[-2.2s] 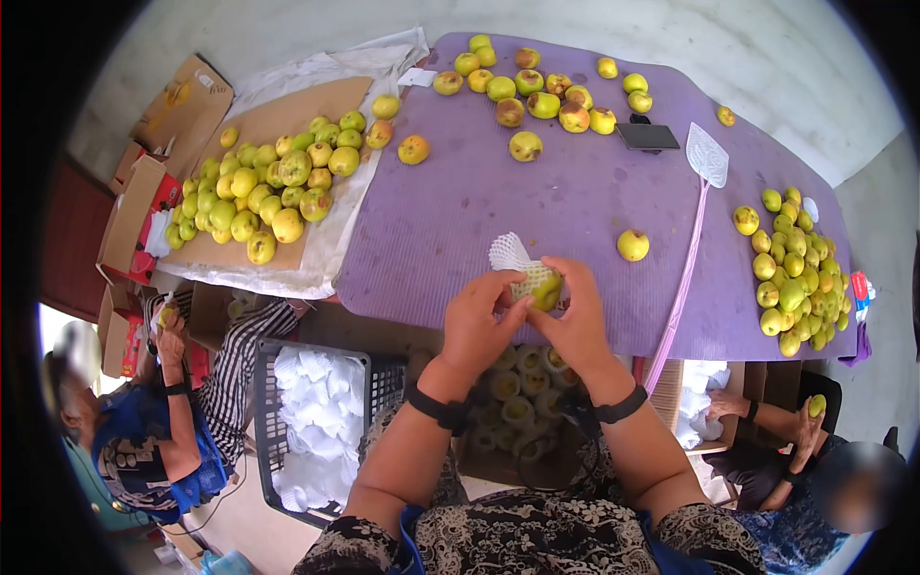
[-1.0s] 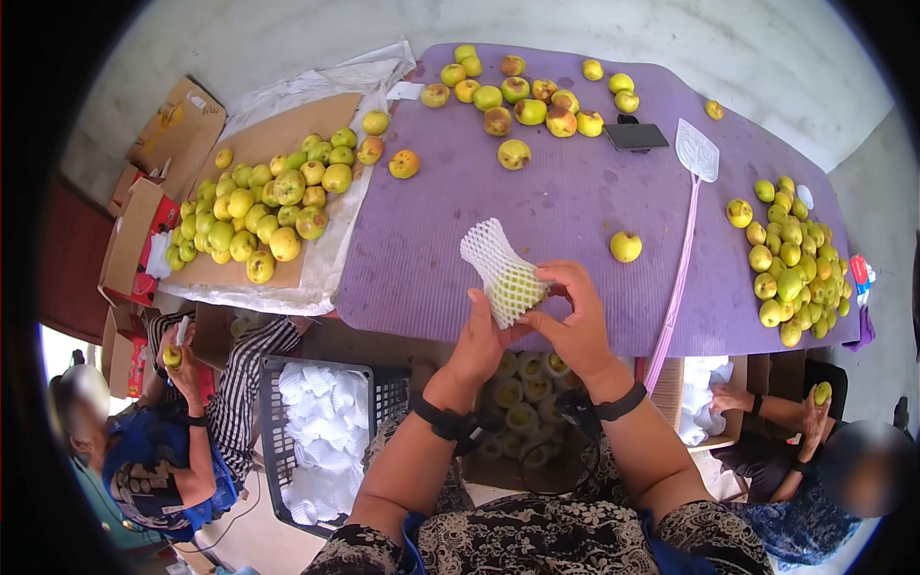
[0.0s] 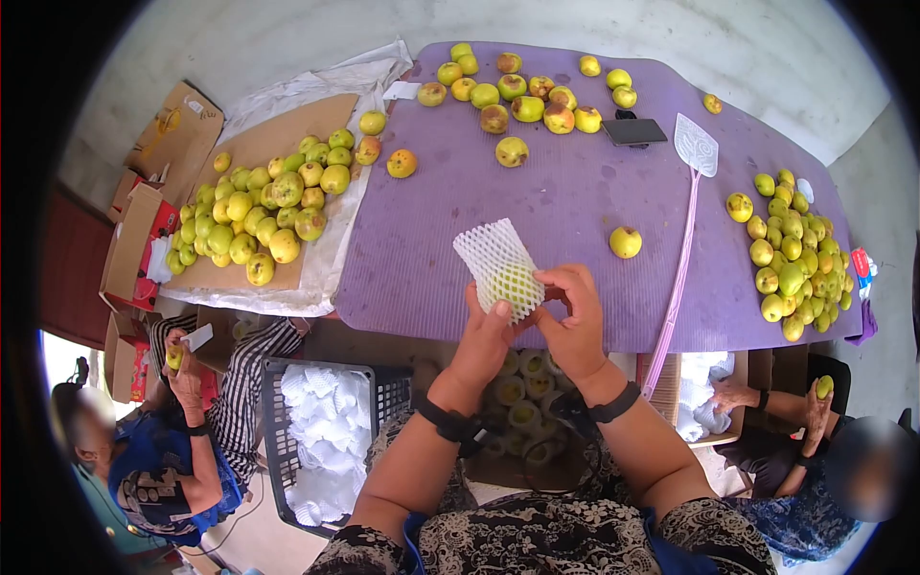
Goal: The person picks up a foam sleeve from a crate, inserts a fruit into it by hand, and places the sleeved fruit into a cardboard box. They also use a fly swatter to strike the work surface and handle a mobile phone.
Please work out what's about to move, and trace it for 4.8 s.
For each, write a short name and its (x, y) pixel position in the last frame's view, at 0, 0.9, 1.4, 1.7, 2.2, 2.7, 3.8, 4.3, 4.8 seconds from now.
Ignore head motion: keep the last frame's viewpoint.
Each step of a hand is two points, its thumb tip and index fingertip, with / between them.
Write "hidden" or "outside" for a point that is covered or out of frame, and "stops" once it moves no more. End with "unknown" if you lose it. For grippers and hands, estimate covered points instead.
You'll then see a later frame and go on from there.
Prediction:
green apple: (512, 289) (517, 316) (524, 318) (531, 320) (527, 309) (505, 292) (511, 319) (498, 419) hidden
white foam net sleeve: (499, 269) (528, 305) (527, 312) (526, 318) (525, 312) (503, 297) (506, 321) (494, 422) hidden
left hand: (503, 301)/(499, 269) (516, 335)/(513, 282) (511, 336)/(519, 286) (533, 342)/(527, 291) (534, 343)/(506, 280) (524, 324)/(482, 267) (519, 345)/(493, 284) (457, 374)/(461, 344) (416, 331)/(409, 315)
right hand: (535, 308)/(539, 277) (567, 299)/(554, 294) (543, 338)/(535, 299) (533, 345)/(530, 300) (532, 339)/(536, 282) (542, 316)/(548, 294) (516, 351)/(513, 290) (510, 440)/(492, 399) (491, 429)/(485, 402)

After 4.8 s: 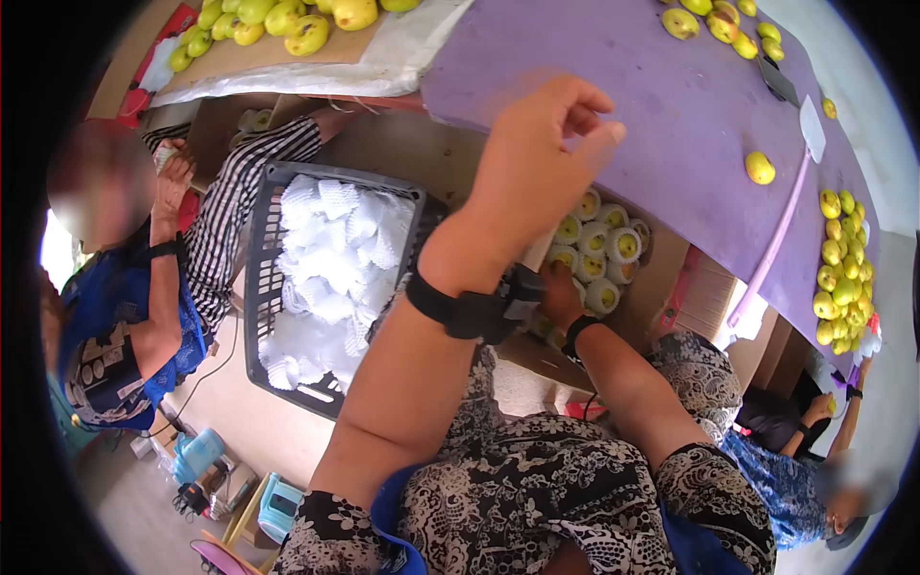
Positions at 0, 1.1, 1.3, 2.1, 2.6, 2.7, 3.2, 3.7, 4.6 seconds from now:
white foam net sleeve: hidden hidden hidden (727, 162) (698, 118) (708, 100) (710, 101) (715, 112) (703, 110)
left hand: (616, 133)/(602, 110) (406, 257)/(398, 238) (388, 248)/(374, 244) (689, 142)/(691, 139) (673, 110)/(673, 110) (669, 101)/(669, 101) (698, 103)/(693, 101) (699, 117)/(690, 111) (666, 99)/(665, 91)
right hand: (532, 301)/(536, 267) (635, 380)/(634, 342) (635, 376)/(632, 333) (742, 158)/(731, 135) (761, 143)/(779, 124) (733, 139)/(753, 111) (714, 130)/(717, 114) (735, 139)/(744, 120) (732, 138)/(735, 124)

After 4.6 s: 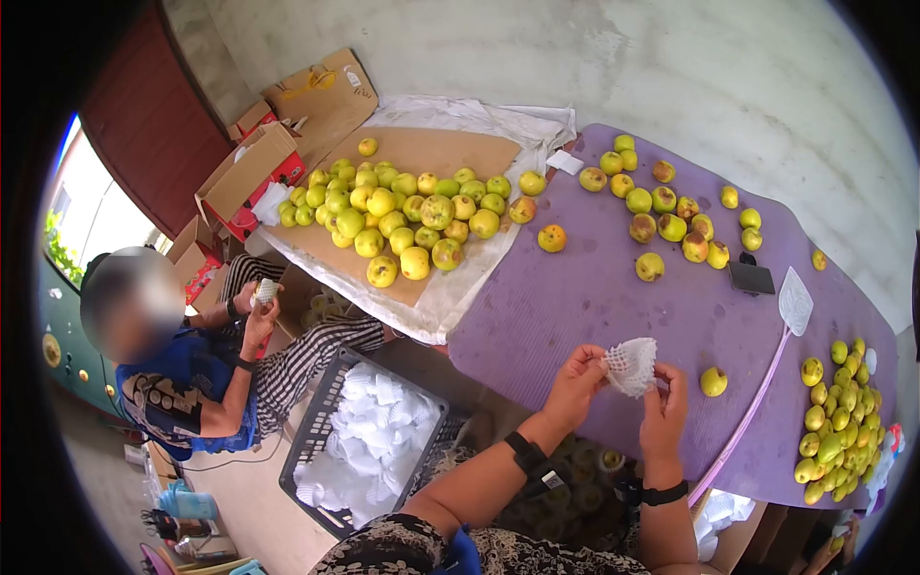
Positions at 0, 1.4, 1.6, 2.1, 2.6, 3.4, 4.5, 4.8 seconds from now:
white foam net sleeve: (630, 365) (631, 380) (637, 379) (636, 387) (639, 369) (644, 376) (628, 442) (621, 452)
left hand: (603, 362)/(604, 355) (613, 384)/(630, 355) (611, 387)/(620, 369) (612, 379)/(608, 366) (607, 359)/(599, 342) (602, 390)/(603, 365) (628, 456)/(635, 445) (625, 466)/(613, 474)
right hand: (650, 383)/(655, 370) (635, 391)/(635, 380) (650, 387)/(648, 376) (659, 385)/(654, 369) (644, 390)/(664, 360) (653, 397)/(673, 365) (628, 432)/(615, 418) (626, 453)/(617, 448)

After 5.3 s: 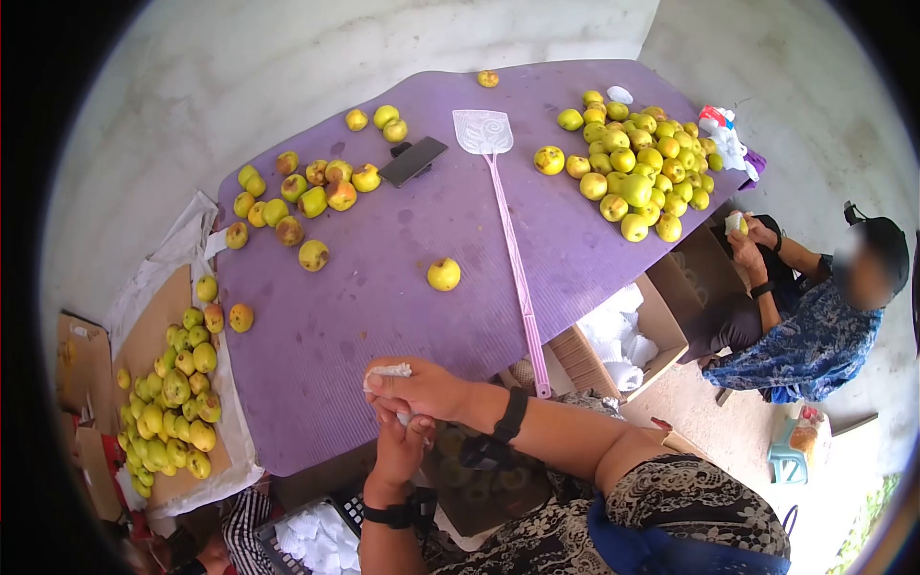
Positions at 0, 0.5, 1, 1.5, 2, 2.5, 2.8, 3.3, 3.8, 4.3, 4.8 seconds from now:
white foam net sleeve: (392, 387) (383, 397) (377, 399) (388, 400) (356, 378) (367, 367) (376, 361) (374, 362) (374, 370) (388, 380) (384, 355)
large yellow apple: (201, 436) (201, 436) (201, 436) (201, 436) (201, 436) (201, 436) (201, 436) (202, 442) (204, 436) (367, 383) (372, 356)
left hand: (425, 414)/(420, 411) (394, 418)/(413, 424) (404, 415)/(403, 404) (399, 409)/(411, 422) (366, 399)/(378, 394) (355, 406)/(350, 392) (252, 441)/(230, 429) (213, 451)/(190, 440) (220, 433)/(191, 441) (393, 411)/(339, 391) (358, 410)/(362, 368)
right hand: (370, 377)/(376, 400) (361, 405)/(354, 400) (356, 410)/(373, 423) (369, 372)/(361, 388) (354, 387)/(344, 381) (365, 360)/(354, 356) (374, 348)/(363, 347) (371, 352)/(360, 352) (372, 366)/(357, 360) (378, 372)/(354, 364) (381, 347)/(372, 336)

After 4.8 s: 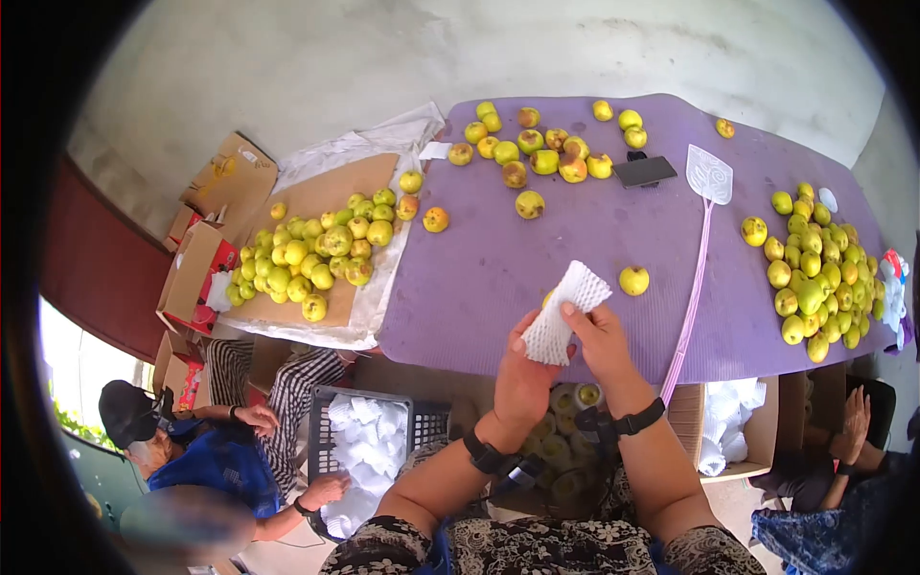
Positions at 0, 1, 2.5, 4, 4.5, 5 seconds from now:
white foam net sleeve: (565, 312) (496, 319) (506, 312) (479, 312) (491, 312) (493, 314)
large yellow apple: (555, 308) (556, 335) (530, 358) (531, 331) (515, 325) (513, 331)
left hand: (519, 341)/(539, 313) (470, 317)/(474, 306) (490, 319)/(494, 310) (472, 312)/(467, 306) (500, 324)/(495, 314) (485, 315)/(492, 318)
right hand: (566, 304)/(561, 293) (573, 330)/(534, 303) (540, 359)/(506, 323) (547, 342)/(521, 305) (520, 345)/(520, 300) (512, 358)/(517, 304)

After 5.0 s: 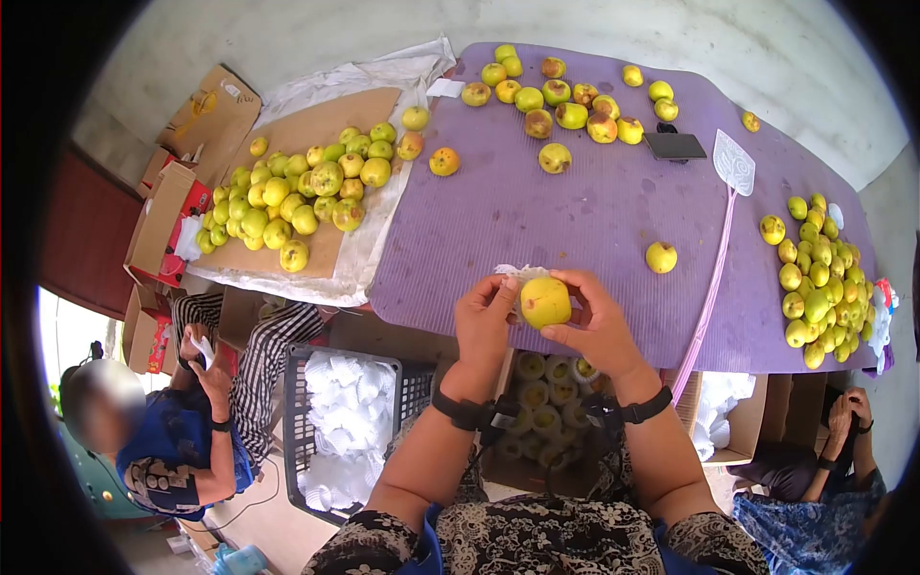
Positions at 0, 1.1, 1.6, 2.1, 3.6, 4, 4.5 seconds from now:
white foam net sleeve: (520, 279) (552, 257) (536, 274) (534, 277) (540, 275) (562, 308) (554, 309)
large yellow apple: (545, 302) (568, 277) (555, 284) (552, 288) (539, 294) (553, 317) (544, 313)
left hand: (513, 280)/(518, 283) (552, 309)/(540, 290) (521, 284)/(558, 270) (507, 279)/(559, 272) (558, 320)/(521, 267) (554, 347)/(535, 287) (540, 347)/(533, 284)
right hand: (545, 334)/(554, 272) (564, 304)/(588, 263) (557, 310)/(573, 275) (555, 313)/(569, 280) (593, 291)/(590, 279) (616, 288)/(607, 287) (604, 297)/(593, 289)

